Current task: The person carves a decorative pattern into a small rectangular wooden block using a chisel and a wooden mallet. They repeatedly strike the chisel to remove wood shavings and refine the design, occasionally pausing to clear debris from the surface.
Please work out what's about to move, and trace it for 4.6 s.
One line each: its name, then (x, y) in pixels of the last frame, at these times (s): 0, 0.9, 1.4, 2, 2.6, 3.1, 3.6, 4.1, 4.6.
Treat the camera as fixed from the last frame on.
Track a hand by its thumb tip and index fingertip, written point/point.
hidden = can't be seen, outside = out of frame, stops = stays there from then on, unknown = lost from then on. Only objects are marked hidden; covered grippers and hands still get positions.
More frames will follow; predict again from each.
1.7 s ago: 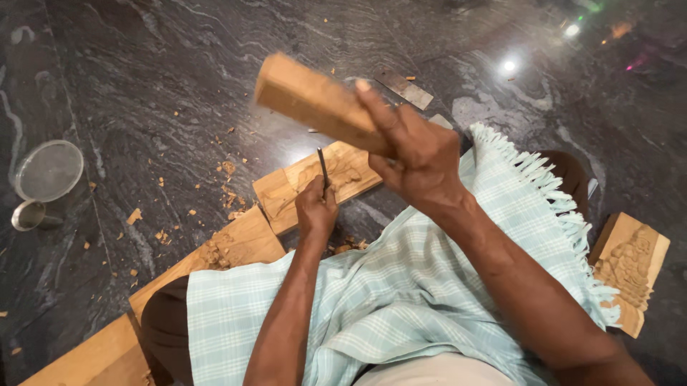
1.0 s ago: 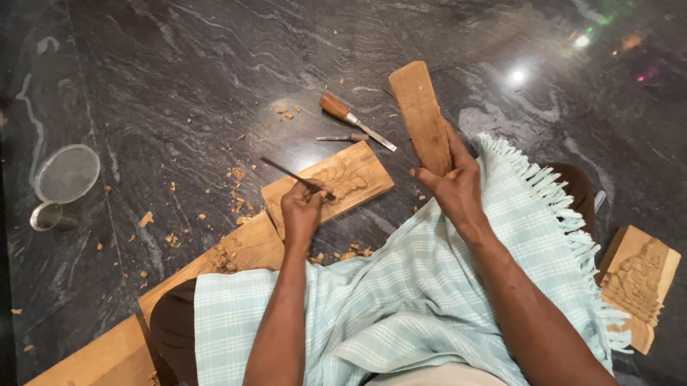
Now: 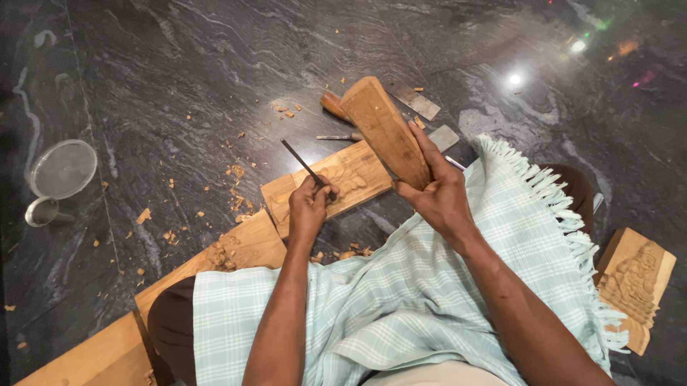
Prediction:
wooden block mallet: (389, 133) (331, 99) (380, 112) (367, 103) (357, 103) (352, 125) (416, 113) (407, 119) (397, 123)
thin all-metal chisel: (306, 166) (330, 168) (300, 166) (329, 165) (334, 166) (336, 171) (277, 167) (303, 162) (318, 166)
left hand: (327, 187)/(329, 183) (335, 188)/(337, 184) (325, 180)/(326, 174) (338, 185)/(338, 182) (338, 187)/(337, 183) (338, 190)/(338, 188) (311, 180)/(310, 171) (327, 189)/(329, 180) (332, 192)/(336, 187)
right hand: (394, 183)/(412, 119) (376, 143)/(361, 83) (404, 158)/(410, 96) (400, 151)/(401, 88) (394, 143)/(391, 93) (388, 158)/(380, 107) (421, 164)/(441, 104) (413, 168)/(432, 109) (407, 170)/(420, 111)

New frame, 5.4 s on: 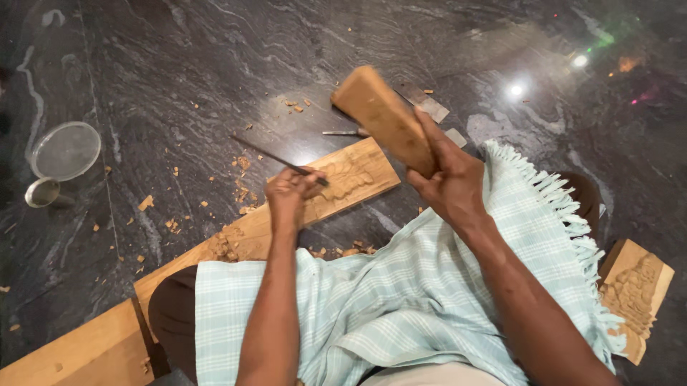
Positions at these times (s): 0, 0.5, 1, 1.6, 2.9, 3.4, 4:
wooden block mallet: (389, 122) (394, 131) (382, 136) (337, 150) (425, 126) (420, 129) (351, 133)
thin all-metal chisel: (279, 160) (303, 162) (322, 170) (332, 180) (309, 165) (312, 156) (335, 167)
left hand: (312, 176)/(312, 169) (324, 188)/(327, 179) (329, 195)/(337, 186) (335, 196)/(340, 192) (332, 185)/(332, 183) (336, 179)/(336, 178) (343, 179)/(340, 176)
right hand: (412, 171)/(422, 108) (414, 178)/(423, 119) (404, 182)/(411, 122) (384, 178)/(365, 133) (421, 175)/(442, 128) (416, 178)/(438, 131) (390, 150)/(370, 111)

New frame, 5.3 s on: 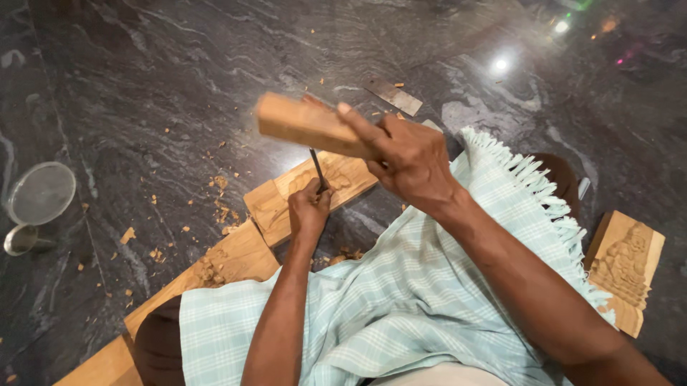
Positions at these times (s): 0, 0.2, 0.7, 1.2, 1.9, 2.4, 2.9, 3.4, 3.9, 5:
wooden block mallet: (319, 128) (349, 109) (385, 106) (368, 107) (356, 118) (398, 99) (311, 156) (318, 113) (333, 112) (336, 132)
thin all-metal chisel: (318, 170) (308, 170) (284, 170) (305, 171) (263, 175) (293, 172) (314, 178) (314, 169) (302, 165) hidden
left hand: (329, 190)/(328, 187) (334, 196)/(335, 191) (313, 187)/(312, 177) (321, 192)/(324, 185) (299, 185)/(298, 179) (317, 192)/(320, 186) (322, 192)/(325, 190) (321, 194)/(325, 189) (323, 190)/(327, 184) (322, 186)/(323, 182)
right hand: (368, 143)/(345, 109) (388, 151)/(383, 95) (397, 158)/(417, 97) (388, 159)/(403, 97) (387, 159)/(389, 105) (398, 157)/(439, 88) (362, 163)/(336, 135) (369, 149)/(357, 95) (375, 152)/(369, 98) (383, 164)/(365, 120)

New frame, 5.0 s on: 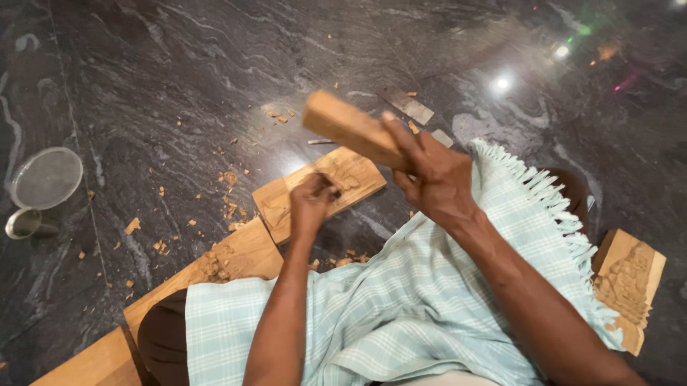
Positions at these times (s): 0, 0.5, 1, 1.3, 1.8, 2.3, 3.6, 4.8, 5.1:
wooden block mallet: (360, 131) (386, 126) (341, 145) (365, 137) (379, 119) (344, 141) (369, 113) (400, 136) (399, 136)
thin all-metal chisel: hidden (316, 168) (334, 174) (289, 167) (321, 168) (328, 171) (366, 195) (286, 184) (289, 183)
left hand: (334, 185)/(336, 181) (331, 191)/(335, 185) (337, 193)/(339, 189) (317, 182)/(318, 175) (330, 191)/(336, 185) (332, 191)/(336, 185) (344, 201)/(354, 195) (321, 191)/(321, 189) (320, 191)/(319, 189)
right hand: (402, 166)/(390, 121) (404, 173)/(419, 115) (385, 171)/(373, 132) (395, 176)/(393, 124) (399, 163)/(416, 110) (382, 179)/(378, 126) (397, 158)/(401, 100) (406, 186)/(427, 128) (406, 186)/(426, 128)

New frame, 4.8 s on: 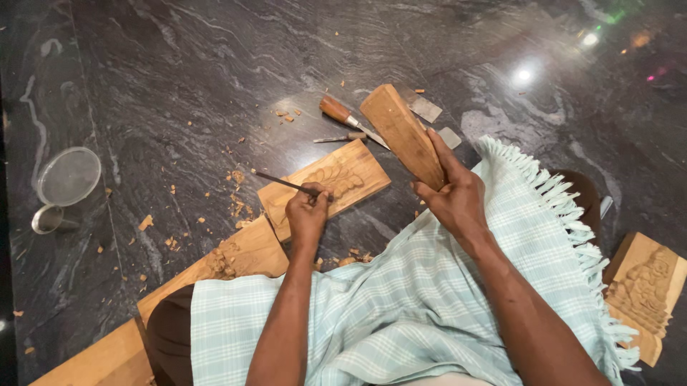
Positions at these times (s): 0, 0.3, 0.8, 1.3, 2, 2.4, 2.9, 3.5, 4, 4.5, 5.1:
wooden block mallet: (405, 137) (403, 137) (309, 152) (304, 124) (378, 101) (381, 100) (330, 152) (424, 138) (422, 143) (420, 144) (382, 142)
thin all-metal chisel: (292, 184) (294, 183) (305, 179) (311, 176) (290, 182) (301, 181) (327, 182) (280, 179) (302, 169) (307, 172) (335, 175)
left hand: (327, 191)/(326, 189) (325, 191)/(325, 189) (330, 192)/(329, 188) (331, 191)/(330, 186) (322, 192)/(322, 191) (327, 192)/(327, 190) (335, 192)/(334, 184) (315, 183)/(313, 179) (327, 184)/(329, 188) (331, 186)/(330, 182) (336, 187)/(335, 182)
right hand: (411, 188)/(432, 129) (410, 188)/(431, 128) (362, 162)/(328, 133) (353, 156)/(340, 111) (406, 149)/(418, 89) (407, 151)/(423, 88) (376, 172)/(361, 137) (419, 188)/(446, 131) (414, 185)/(424, 149) (414, 188)/(428, 148) (397, 190)/(417, 132)

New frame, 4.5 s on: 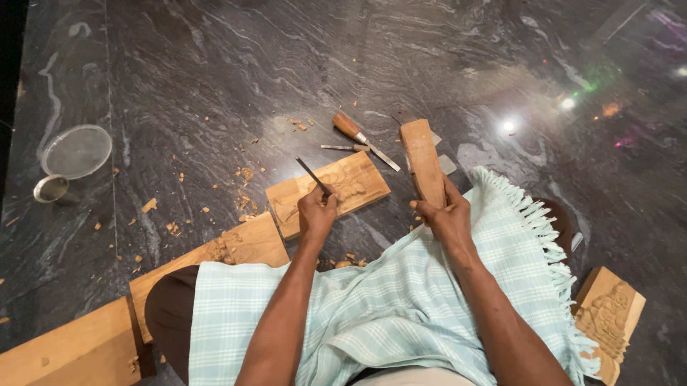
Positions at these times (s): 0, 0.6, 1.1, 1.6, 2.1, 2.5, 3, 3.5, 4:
wooden block mallet: (424, 166) (395, 156) (370, 159) (435, 154) (415, 158) (395, 158) (357, 166) (414, 187) (408, 193)
thin all-metal chisel: (315, 178) (341, 184) (344, 187) (288, 177) (311, 178) (322, 183) (340, 189) (290, 171) (295, 173)
left hand: (335, 194)/(335, 191) (340, 196)/(340, 191) (339, 201)/(341, 194) (318, 187)/(319, 184) (332, 195)/(330, 194) (337, 194)/(335, 192) (339, 198)/(340, 194) (312, 185)/(313, 181) (313, 183)/(318, 184)
right hand: (414, 205)/(430, 171) (401, 202)/(428, 151) (400, 199)/(397, 151) (420, 197)/(448, 159) (408, 203)/(437, 157) (396, 203)/(423, 154) (394, 198)/(382, 159) (404, 195)/(410, 194) (397, 201)/(402, 199)

